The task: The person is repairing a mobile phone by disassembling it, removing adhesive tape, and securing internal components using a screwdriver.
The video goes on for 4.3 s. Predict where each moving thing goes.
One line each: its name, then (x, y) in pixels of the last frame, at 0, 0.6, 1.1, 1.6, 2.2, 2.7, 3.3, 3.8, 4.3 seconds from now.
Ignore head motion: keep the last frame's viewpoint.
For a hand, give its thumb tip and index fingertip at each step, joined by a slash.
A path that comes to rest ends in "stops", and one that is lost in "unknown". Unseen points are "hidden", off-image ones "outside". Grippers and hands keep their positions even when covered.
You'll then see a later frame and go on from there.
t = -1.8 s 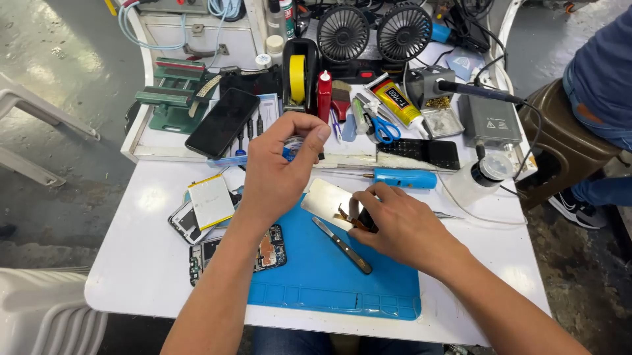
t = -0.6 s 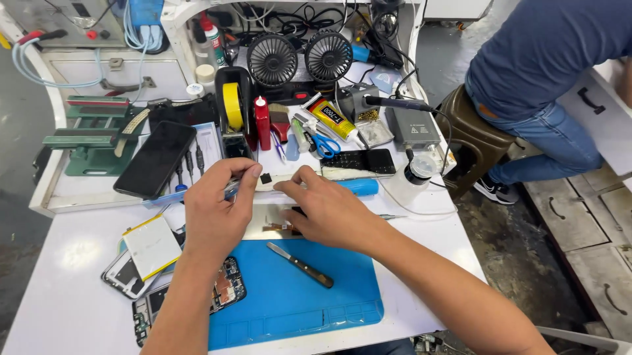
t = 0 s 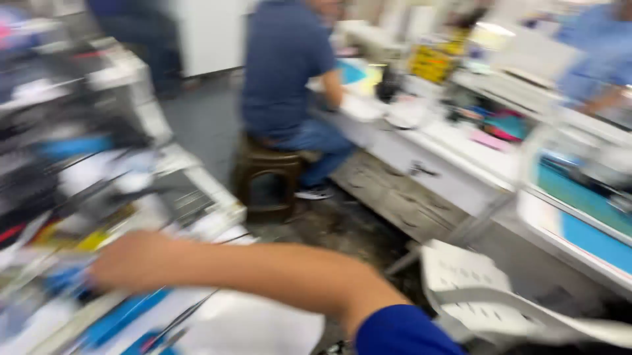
black keypad mobile phone: hidden hidden (125, 265) (136, 259) outside outside hidden hidden hidden
left hand: (75, 293)/(78, 289) (60, 299)/(57, 291) outside outside outside outside outside outside outside
right hand: (118, 271)/(124, 274) (158, 247)/(148, 251) (138, 248)/(136, 241) (166, 229)/(163, 225) outside outside (140, 303)/(116, 312) outside/(119, 354) (130, 301)/(117, 304)

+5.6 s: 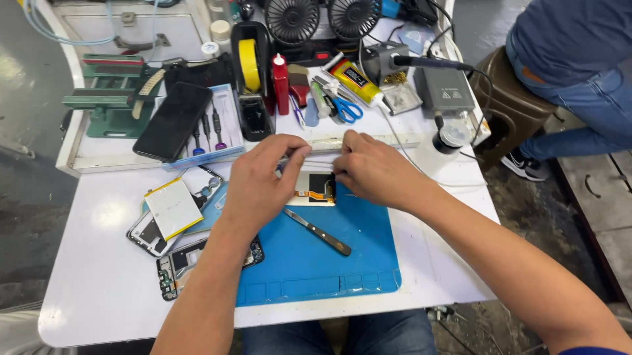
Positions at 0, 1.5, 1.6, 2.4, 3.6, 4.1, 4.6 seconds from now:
small blue and white wire spool: hidden hidden hidden hidden (311, 186) (281, 169) (283, 172)
left hand: (304, 150)/(307, 149) (308, 188)/(308, 194) (308, 189)/(307, 193) (312, 172)/(314, 171) (351, 183)/(351, 196) (302, 143)/(313, 149) (303, 142)/(313, 148)
right hand: (342, 178)/(340, 174) (341, 170)/(346, 166) (342, 174)/(346, 169) (356, 182)/(362, 182) (372, 174)/(367, 186) (371, 90)/(369, 93) (368, 152)/(365, 149)

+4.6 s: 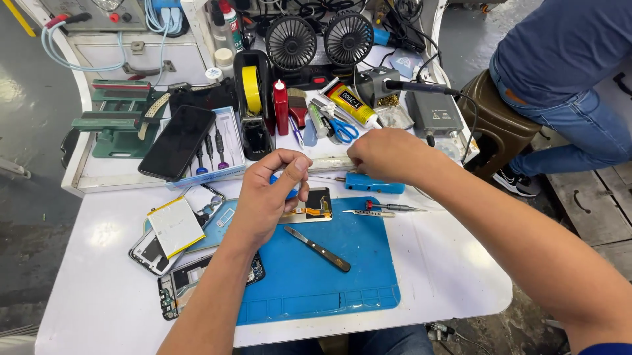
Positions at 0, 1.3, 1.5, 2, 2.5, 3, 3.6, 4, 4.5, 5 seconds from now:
small blue and white wire spool: (283, 186) (291, 186) (301, 187) (349, 227) (355, 232) stops
crumpled beige tissue: hidden hidden (351, 161) (373, 150) (371, 156) (363, 161) (348, 160) (351, 164) (348, 164) (350, 171)
left hand: (302, 157)/(312, 164) (300, 163)/(312, 154) (307, 194)/(326, 162) (361, 225)/(364, 206) (357, 227)/(357, 213) (360, 171)/(363, 146) (342, 170)/(342, 155) (350, 177)/(347, 160) stops
right hand: (364, 167)/(360, 165) (364, 166)/(370, 168) (360, 164)/(364, 168) (380, 156)/(378, 155) (381, 160)/(376, 159) (371, 164)/(364, 165) (365, 162)/(357, 151) (365, 159)/(359, 164) (372, 150)/(360, 149) (367, 156)/(360, 167)

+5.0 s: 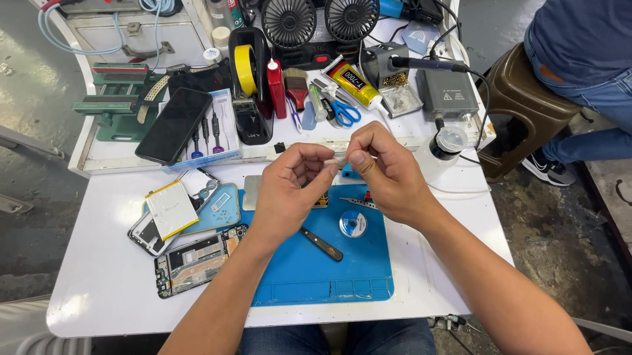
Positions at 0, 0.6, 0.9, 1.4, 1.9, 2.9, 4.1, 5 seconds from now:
crumpled beige tissue: (336, 161) (328, 148) (350, 232) outside outside outside outside outside
left hand: (335, 169)/(333, 151) (321, 155)/(322, 143) (343, 236)/(344, 220) outside outside outside outside outside
right hand: (354, 145)/(348, 157) (392, 125)/(388, 136) (432, 190)/(423, 204) outside outside outside outside outside

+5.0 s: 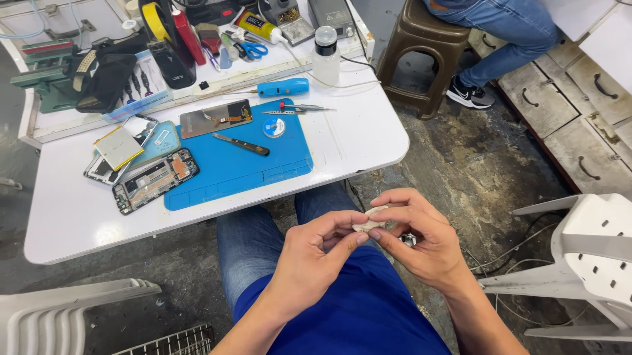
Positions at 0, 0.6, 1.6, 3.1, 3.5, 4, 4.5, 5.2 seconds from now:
small blue and white wire spool: (274, 127) (274, 127) (274, 127) (290, 167) (316, 197) (320, 207) (315, 203) (314, 201)
crumpled beige tissue: (371, 219) (365, 215) (322, 201) (290, 221) (299, 240) (308, 245) stops
left hand: (365, 236)/(369, 220) (358, 230)/(360, 215) (322, 212)/(322, 201) (280, 193)/(286, 183) (301, 208)/(290, 183) (314, 211)/(321, 211) (305, 204)/(314, 212) (308, 206)/(314, 209)
right hand: (375, 232)/(371, 220) (401, 228)/(406, 227) (346, 189)/(343, 195) (287, 169)/(288, 144) (319, 200)/(311, 164) (340, 197)/(331, 187) (353, 189)/(346, 185) (339, 245)/(334, 231)

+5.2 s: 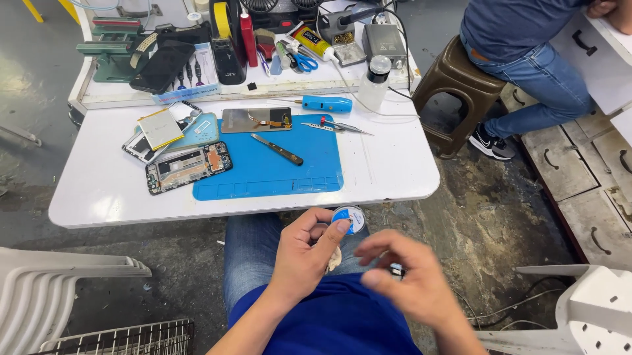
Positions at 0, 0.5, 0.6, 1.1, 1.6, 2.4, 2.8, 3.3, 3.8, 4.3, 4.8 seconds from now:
small blue and white wire spool: (348, 220) (350, 222) (351, 224) (332, 234) (341, 242) (346, 242) (344, 255) (334, 247) (329, 248) (326, 239) (325, 243)
crumpled beige tissue: (334, 259) (335, 261) (335, 258) (454, 228) (374, 217) (370, 221) (381, 213) (380, 214) (371, 219) stops
left hand: (344, 224)/(347, 228) (347, 228)/(347, 233) (348, 229)/(348, 233) (339, 231)/(342, 218) (359, 247)/(358, 214) (358, 249)/(349, 201) (359, 257)/(375, 240) (369, 241)/(372, 244) (372, 243)/(364, 229) (365, 227)/(365, 211) (361, 229)/(361, 214)
right hand: (367, 269)/(363, 254) (331, 269)/(344, 255) (334, 265)/(344, 262) (458, 227)/(473, 227) (386, 243)/(374, 224) (373, 234)/(367, 232) (389, 223)/(383, 226) (389, 221)/(383, 222) (384, 227)/(378, 227) (375, 228)/(370, 221) (382, 220)/(381, 219)

